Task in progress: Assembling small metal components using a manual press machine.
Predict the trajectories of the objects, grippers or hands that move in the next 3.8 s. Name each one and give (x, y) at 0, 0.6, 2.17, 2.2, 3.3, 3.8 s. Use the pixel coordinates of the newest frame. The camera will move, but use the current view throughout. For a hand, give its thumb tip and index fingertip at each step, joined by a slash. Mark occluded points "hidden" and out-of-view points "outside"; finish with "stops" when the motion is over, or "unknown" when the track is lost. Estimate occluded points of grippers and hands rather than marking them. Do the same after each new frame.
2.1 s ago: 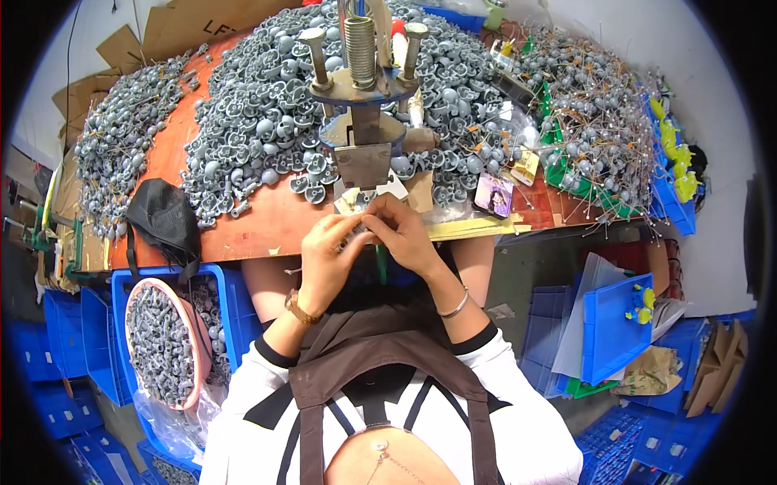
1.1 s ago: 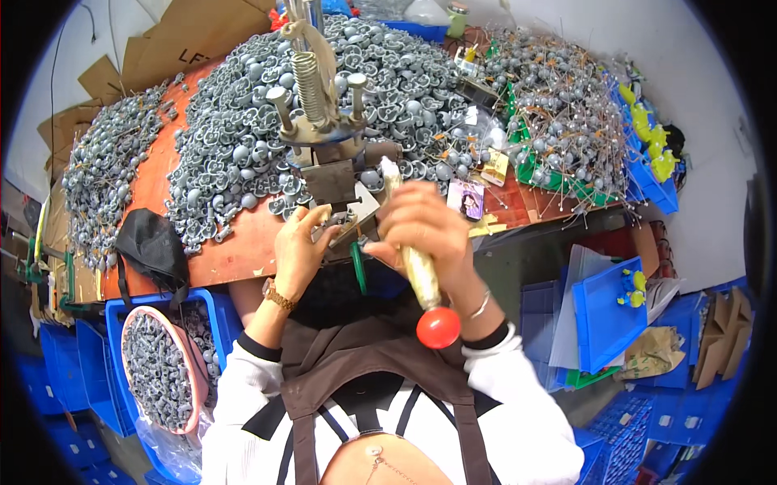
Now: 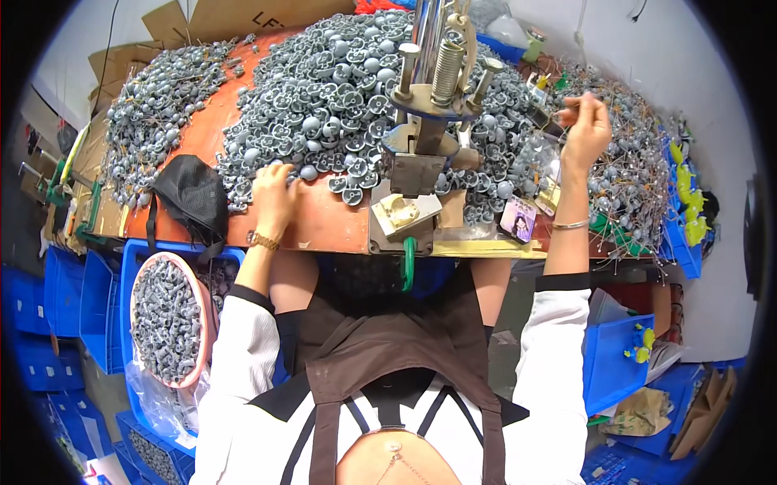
thin metal rod with grey ball: hidden (546, 102) (415, 259) (411, 259) (400, 247) (413, 230)
small grey plastic stem: hidden hidden (320, 198) (333, 203) (391, 238) hidden
left hand: (302, 182)/(295, 167) (300, 171)/(298, 163) (312, 204)/(310, 190) (325, 207)/(324, 190) (389, 251)/(400, 233) (387, 230)/(377, 204)
right hand: (589, 97)/(578, 101) (567, 99)/(557, 103) (422, 252)/(417, 260) (413, 253)/(411, 262) (401, 245)/(395, 253) (414, 228)/(415, 226)

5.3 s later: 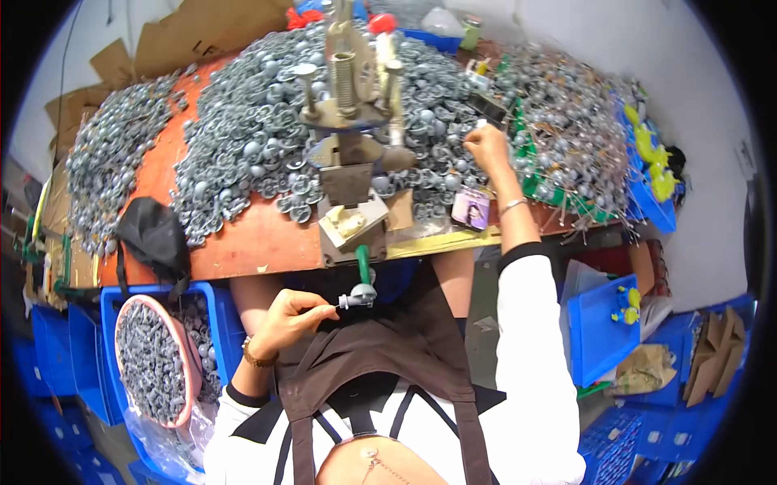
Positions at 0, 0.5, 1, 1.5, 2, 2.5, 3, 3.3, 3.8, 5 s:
press lever with red knob: (390, 80) (390, 80) (390, 80) (390, 80) (390, 80) (390, 80) (390, 80) (390, 80) (390, 80) (428, 260)
grey plastic dome cap: hidden hidden (286, 203) (345, 218) (349, 219) stops
thin metal rod with grey ball: hidden hidden (490, 239) (481, 229) (389, 252) (347, 252) (362, 246) (354, 233) (351, 230) (371, 250)
small grey plastic stem: hidden hidden hidden hidden hidden (310, 223) (334, 235) (344, 230) (342, 228) (338, 226)
left hand: (333, 305)/(335, 314) (275, 208)/(272, 195) (282, 204)/(286, 192) (361, 222)/(345, 206) (247, 211)/(241, 204) (299, 222)/(306, 218) (325, 244)/(326, 231) (323, 244)/(339, 234) (341, 242)/(340, 232) (343, 230)/(339, 220)
right hand: (468, 141)/(469, 136) (520, 91)/(512, 79) (460, 211)/(451, 200) (439, 211)/(430, 206) (394, 255)/(392, 253) (351, 252)/(359, 252) (356, 245)/(357, 256) (348, 237)/(353, 228) (355, 233)/(358, 228) (386, 222)/(400, 211)

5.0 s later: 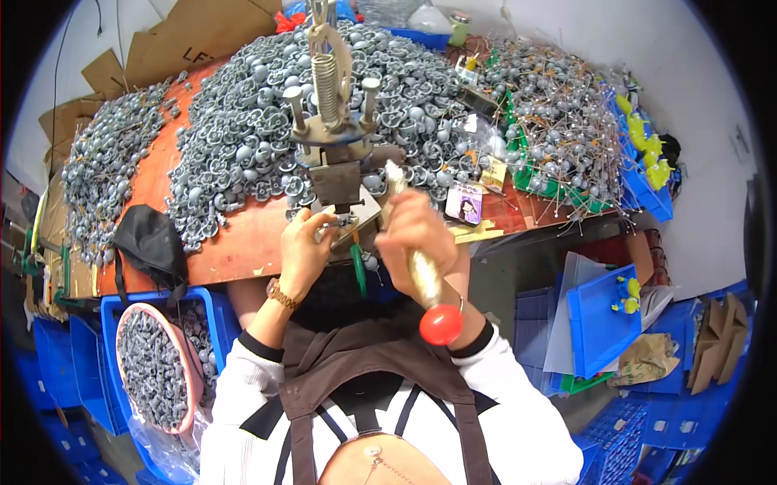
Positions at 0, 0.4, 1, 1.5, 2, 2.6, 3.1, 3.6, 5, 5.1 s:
press lever with red knob: (418, 255) (363, 86) stops
grey plastic dome cap: (344, 221) (350, 274) hidden hidden hidden hidden hidden hidden hidden hidden
grey plastic dome cap: hidden hidden hidden (265, 208) (339, 216) stops
thin metal rod with grey ball: (364, 249) (367, 269) hidden hidden hidden hidden hidden hidden hidden hidden
thin metal rod with grey ball: hidden hidden hidden (438, 222) (414, 236) (370, 247) (344, 253) (345, 246) (354, 236) (359, 239)
small grey plastic stem: hidden hidden hidden hidden hidden hidden (317, 231) (327, 242) (332, 223) (334, 223)
left hand: (335, 229)/(330, 219) (348, 290)/(349, 298) (223, 207)/(219, 194) (273, 214)/(265, 207) (350, 227)/(348, 220) (242, 212)/(243, 201) (316, 240)/(314, 222) (326, 252)/(324, 234) (337, 232)/(334, 218) (339, 230)/(337, 217)
right hand: (375, 219)/(388, 207) (477, 125)/(481, 122) (508, 94)/(499, 82) (429, 216)/(416, 210) (406, 231)/(395, 228) (378, 250)/(373, 252) (348, 256)/(358, 261) (343, 251)/(352, 257) (372, 196)/(374, 191) (392, 125)/(385, 123)

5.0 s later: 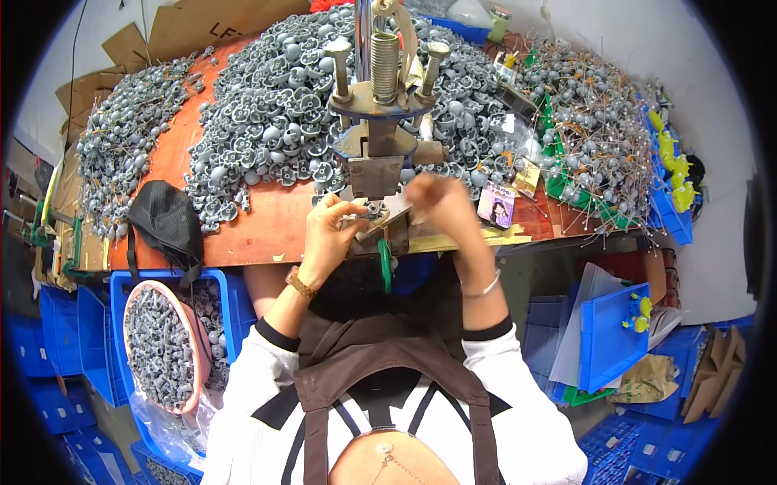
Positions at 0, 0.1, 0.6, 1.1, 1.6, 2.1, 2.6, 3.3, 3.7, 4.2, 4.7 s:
press lever with red knob: (420, 82) (420, 82) (460, 252) (422, 96) stops
grey plastic dome cap: (375, 210) (377, 209) (367, 213) (362, 295) hidden hidden hidden hidden hidden hidden hidden
thin metal rod with grey ball: (385, 230) (389, 234) (382, 241) (378, 300) hidden hidden hidden hidden hidden hidden hidden
thin metal rod with grey ball: hidden hidden hidden hidden hidden (492, 186) (421, 239) (391, 253) (367, 246) stops
small grey plastic stem: (363, 215) (364, 215) (356, 253) (347, 290) hidden hidden hidden hidden hidden hidden hidden
small grey plastic stem: hidden hidden hidden hidden hidden hidden (260, 199) (259, 198) (336, 225) (346, 230) (348, 239)
left hand: (367, 224)/(366, 210) (369, 223)/(369, 209) (359, 225)/(351, 220) (336, 287)/(335, 283) (234, 176)/(219, 164) (261, 192)/(253, 181) (383, 217)/(376, 208) (271, 200)/(261, 194) (320, 223)/(330, 217) (330, 225)/(339, 223) (336, 230)/(350, 230)
right hand: (408, 191)/(410, 186) (436, 120)/(428, 117) (437, 220)/(459, 200) (530, 160)/(531, 160) (554, 98)/(552, 84) (517, 181)/(502, 166) (443, 242)/(432, 232) (404, 262)/(394, 262) (378, 252)/(380, 250) (382, 254)/(384, 254) (383, 256)/(389, 260)

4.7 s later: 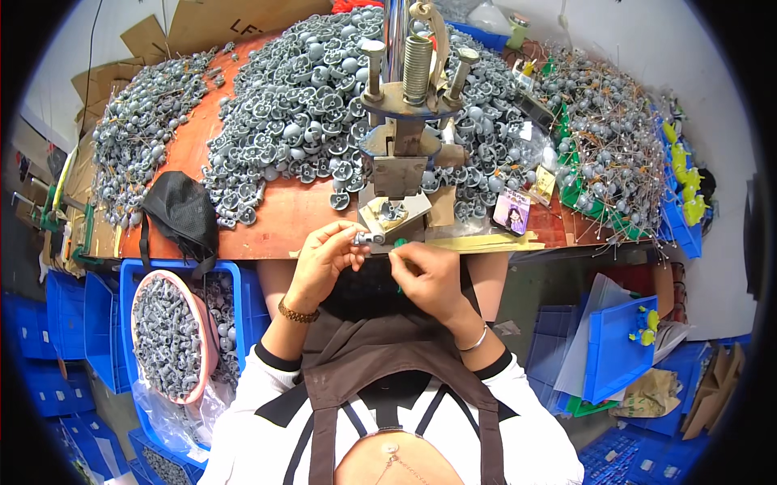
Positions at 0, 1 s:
thin metal rod with grey ball: (384, 246) (396, 223)
small grey plastic stem: (364, 238) (378, 219)
left hand: (352, 228)/(365, 229) (383, 230)/(379, 216)
right hand: (398, 256)/(403, 260) (394, 224)/(398, 224)

